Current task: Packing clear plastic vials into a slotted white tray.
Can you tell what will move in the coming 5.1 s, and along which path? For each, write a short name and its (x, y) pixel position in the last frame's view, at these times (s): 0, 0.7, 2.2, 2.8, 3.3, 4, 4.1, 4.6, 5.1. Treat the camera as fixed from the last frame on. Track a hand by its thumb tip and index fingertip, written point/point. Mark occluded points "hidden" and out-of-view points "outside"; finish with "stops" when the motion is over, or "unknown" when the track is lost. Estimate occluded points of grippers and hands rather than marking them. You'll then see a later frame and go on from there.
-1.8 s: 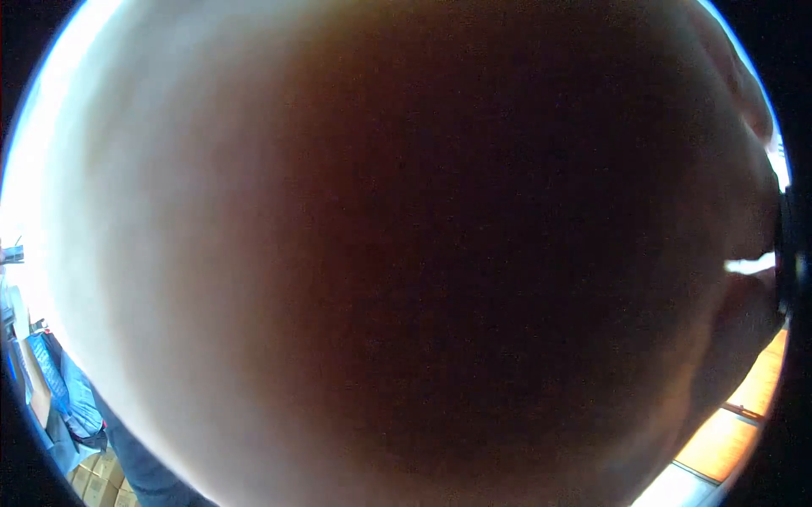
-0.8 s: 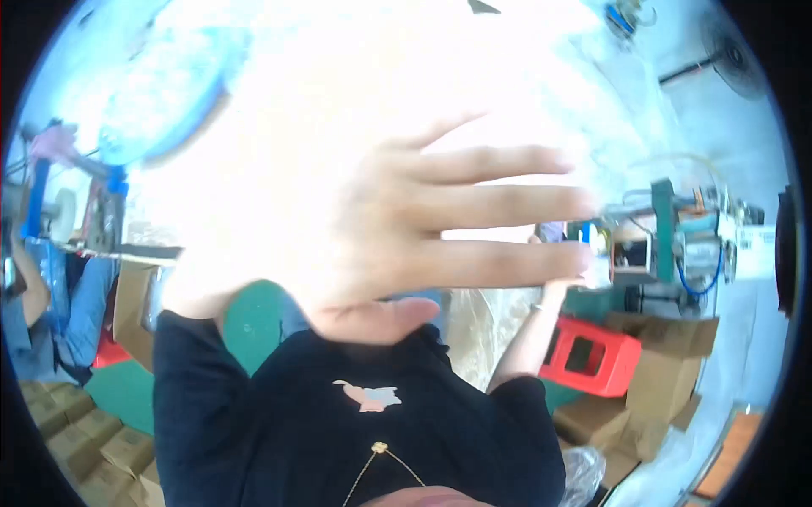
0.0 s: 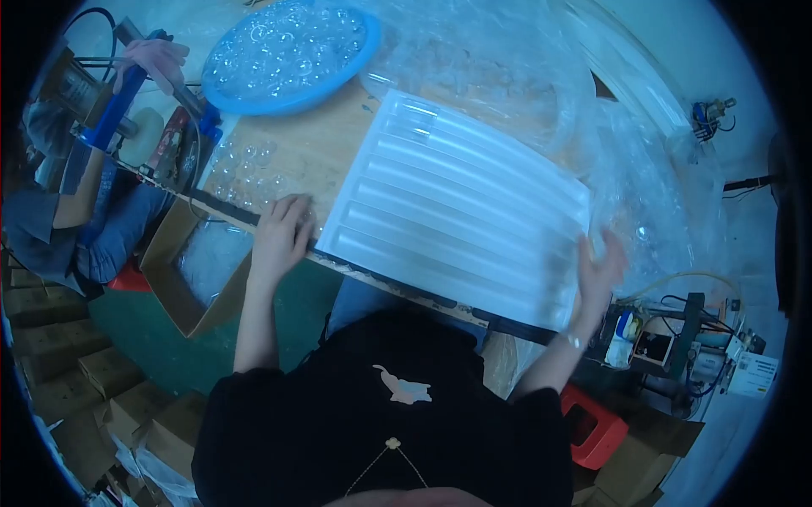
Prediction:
clear plastic vial: hidden hidden (455, 71) (489, 158) (504, 218) (476, 218) (476, 222) (448, 234) (425, 159)
round clear plastic cap: hidden hidden (313, 172) (410, 163) (496, 208) hidden hidden hidden hidden
small clear vial insert: hidden hidden hidden hidden hidden (602, 215) (527, 234) (471, 235) hidden
left hand: (313, 227)/(313, 200) (282, 224)/(282, 203) (311, 178)/(312, 172) (421, 171)/(413, 146) (494, 216)/(502, 192) (475, 240)/(477, 186) (478, 241)/(483, 206) (455, 253)/(465, 231) (326, 275)/(337, 258)
right hand: (577, 242)/(602, 234) (576, 327)/(587, 332) (442, 86)/(445, 67) (475, 171)/(492, 142) (490, 232)/(518, 199) (586, 213)/(594, 208) (519, 245)/(532, 219) (465, 256)/(461, 230) (415, 168)/(437, 157)

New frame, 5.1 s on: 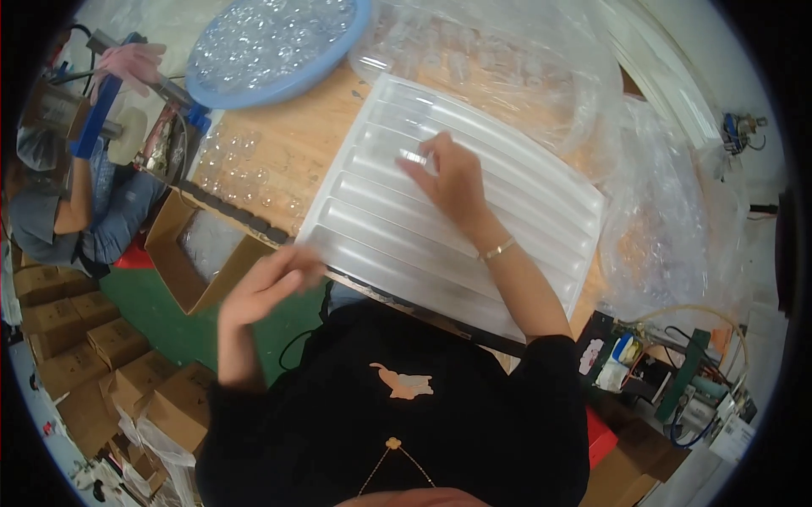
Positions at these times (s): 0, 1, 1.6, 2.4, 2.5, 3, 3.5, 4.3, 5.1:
clear plastic vial: (414, 157) (388, 141) stops
clear plastic vial: hidden (531, 152) (400, 206) (451, 183) (455, 187) (432, 182) (413, 196) (386, 159) (359, 165)
round clear plastic cap: hidden hidden (239, 145) (439, 180) (445, 184) hidden hidden hidden hidden
small clear vial insert: hidden hidden hidden hidden hidden (639, 235) (444, 200) hidden hidden
left hand: (304, 278)/(319, 257) (288, 255)/(288, 255) (274, 153)/(271, 147) (451, 209)/(454, 164) (451, 211)/(448, 157) (432, 215)/(434, 158) (420, 217)/(436, 183) (381, 198)/(398, 169) (273, 19)/(250, 14)
right hand: (403, 166)/(427, 154) (526, 163)/(537, 137) (407, 217)/(419, 188) (438, 197)/(469, 169) (450, 208)/(463, 178) (631, 242)/(640, 243) (461, 218)/(452, 192) (413, 165)/(428, 154) (274, 15)/outside

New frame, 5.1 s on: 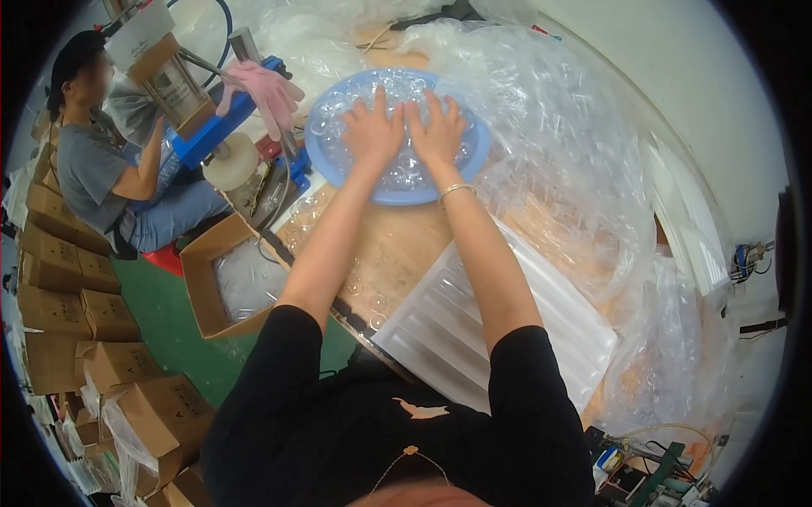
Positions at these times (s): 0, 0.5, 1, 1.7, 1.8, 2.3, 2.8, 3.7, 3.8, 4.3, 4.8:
handful of clear plastic caps: (406, 117) (416, 104) (394, 248) (376, 265) (376, 265) (376, 265) (376, 265) (376, 265) (390, 264) hidden hidden
left hand: (403, 111)/(381, 92) (430, 97)/(421, 92) (396, 241)/(395, 229) (413, 174)/(407, 137) (436, 178)/(434, 124) (416, 162)/(425, 137) (408, 131)/(410, 124) (377, 257)/(388, 237) (384, 259)/(403, 236) (387, 296)/(393, 288) (387, 277)/(382, 273)
right hand: (409, 109)/(428, 95) (437, 97)/(429, 91) (407, 246)/(407, 233) (408, 285)/(412, 262) (406, 282)/(407, 257) (475, 328)/(477, 312) (461, 329)/(464, 319) (379, 442)/(403, 495) (373, 440)/(391, 477) (467, 303)/(469, 274) (568, 237)/(575, 223)

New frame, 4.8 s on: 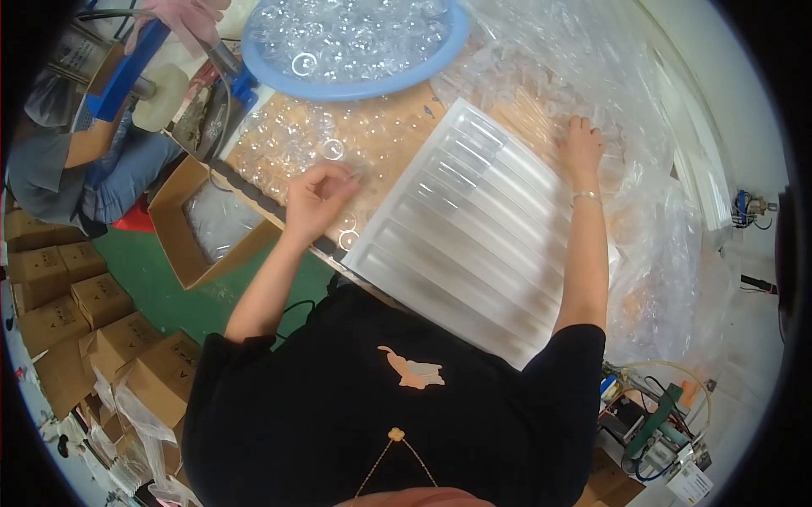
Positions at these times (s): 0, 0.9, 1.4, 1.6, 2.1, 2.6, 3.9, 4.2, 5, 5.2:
clear plastic vial: (579, 124) (494, 229) (476, 225) (467, 228) (460, 250) (447, 261) (433, 211) stops
clear plastic vial: hidden hidden hidden hidden hidden hidden (527, 149) (476, 265) (468, 235) (455, 212)
round clear plastic cap: (348, 175) (484, 219) hidden hidden hidden hidden hidden hidden hidden hidden
round clear plastic cap: hidden hidden hidden hidden hidden hidden (363, 162) (391, 174) hidden hidden
small clear vial insert: hidden hidden hidden (641, 271) (581, 256) (470, 265) hidden hidden hidden hidden
left hand: (357, 189)/(351, 185) (475, 232)/(491, 202) (468, 245)/(482, 200) (459, 247)/(473, 206) (452, 269)/(472, 236) (443, 278)/(464, 257) (362, 191)/(375, 179) (389, 174)/(396, 161) (472, 256)/(493, 215) (460, 232)/(469, 182)
right hand: (566, 142)/(574, 128) (477, 241)/(508, 216) (646, 273)/(649, 276) (640, 266)/(644, 268) (575, 263)/(586, 247) (465, 285)/(471, 259) (508, 155)/(536, 140) (462, 273)/(487, 248) (575, 254)/(586, 246) (639, 289)/(640, 290)

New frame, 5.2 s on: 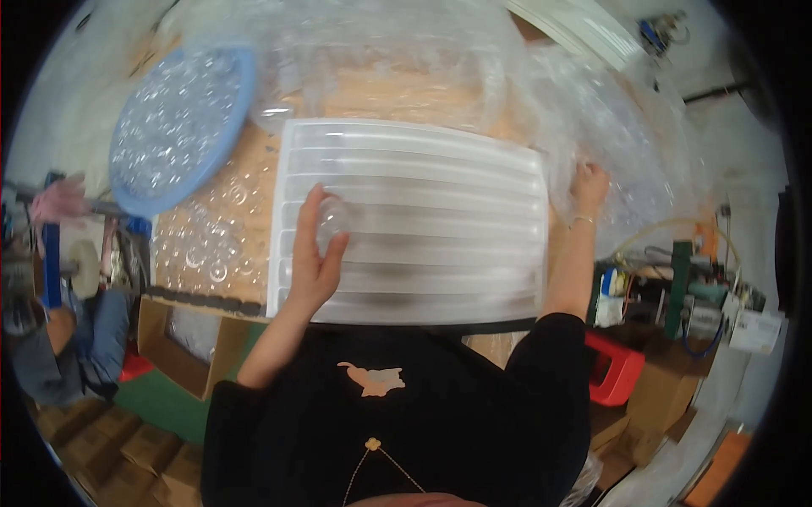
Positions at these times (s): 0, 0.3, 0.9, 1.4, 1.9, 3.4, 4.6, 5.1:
clear plastic vial: (332, 221) (328, 225) (328, 270) (269, 242) (310, 273) stops
clear plastic vial: hidden hidden hidden hidden (328, 87) (332, 246) (341, 275) (308, 290)
small clear vial insert: hidden (588, 162) (350, 262) hidden hidden hidden hidden hidden
small clear vial insert: hidden hidden hidden hidden hidden (589, 167) (364, 271) hidden
left hand: (343, 236)/(320, 191) (348, 239)/(316, 192) (335, 286)/(349, 254) (277, 258)/(260, 225) (251, 231)/(243, 219) (350, 266)/(326, 216) (356, 288)/(356, 248) (302, 302)/(302, 273)
right hand: (586, 168)/(590, 168) (574, 155)/(576, 155) (358, 269)/(343, 263) (303, 139)/(315, 134) (325, 98)/(347, 87) (588, 167)/(602, 169) (365, 280)/(359, 253) (332, 82)/(347, 71)

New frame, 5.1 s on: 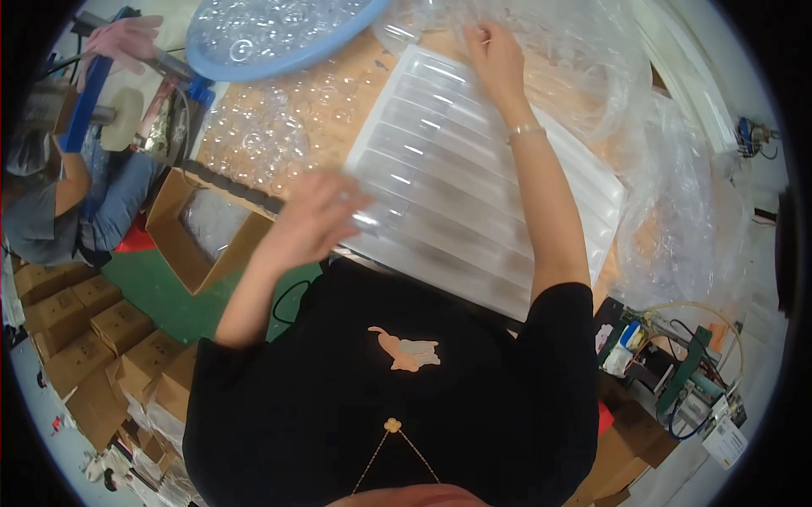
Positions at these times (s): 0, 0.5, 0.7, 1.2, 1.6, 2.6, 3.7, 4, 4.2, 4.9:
clear plastic vial: (477, 35) (477, 32) (479, 99) (475, 191) (441, 181) (453, 212) (473, 91) (483, 99) stops
clear plastic vial: hidden hidden hidden hidden hidden hidden hidden (527, 44) (523, 48) (464, 178)
round clear plastic cap: hidden hidden (329, 125) (459, 177) hidden hidden hidden hidden hidden hidden
round clear plastic cap: hidden hidden hidden hidden hidden hidden hidden hidden (345, 95) (458, 170)
left hand: (355, 233)/(371, 202) (347, 143)/(349, 126) (338, 132)/(338, 126) (448, 178)/(461, 161) (424, 204)/(427, 154) (443, 233)/(459, 201) (363, 116)/(354, 92) (350, 113)/(351, 107) (352, 113)/(356, 106) (461, 189)/(474, 161)
right hand: (466, 32)/(482, 29) (468, 33)/(485, 37) (467, 118)/(483, 85) (457, 207)/(482, 174) (619, 191)/(619, 187) (492, 235)/(499, 196) (476, 111)/(497, 94) (525, 51)/(526, 44) (519, 59)/(524, 46) (453, 193)/(481, 176)

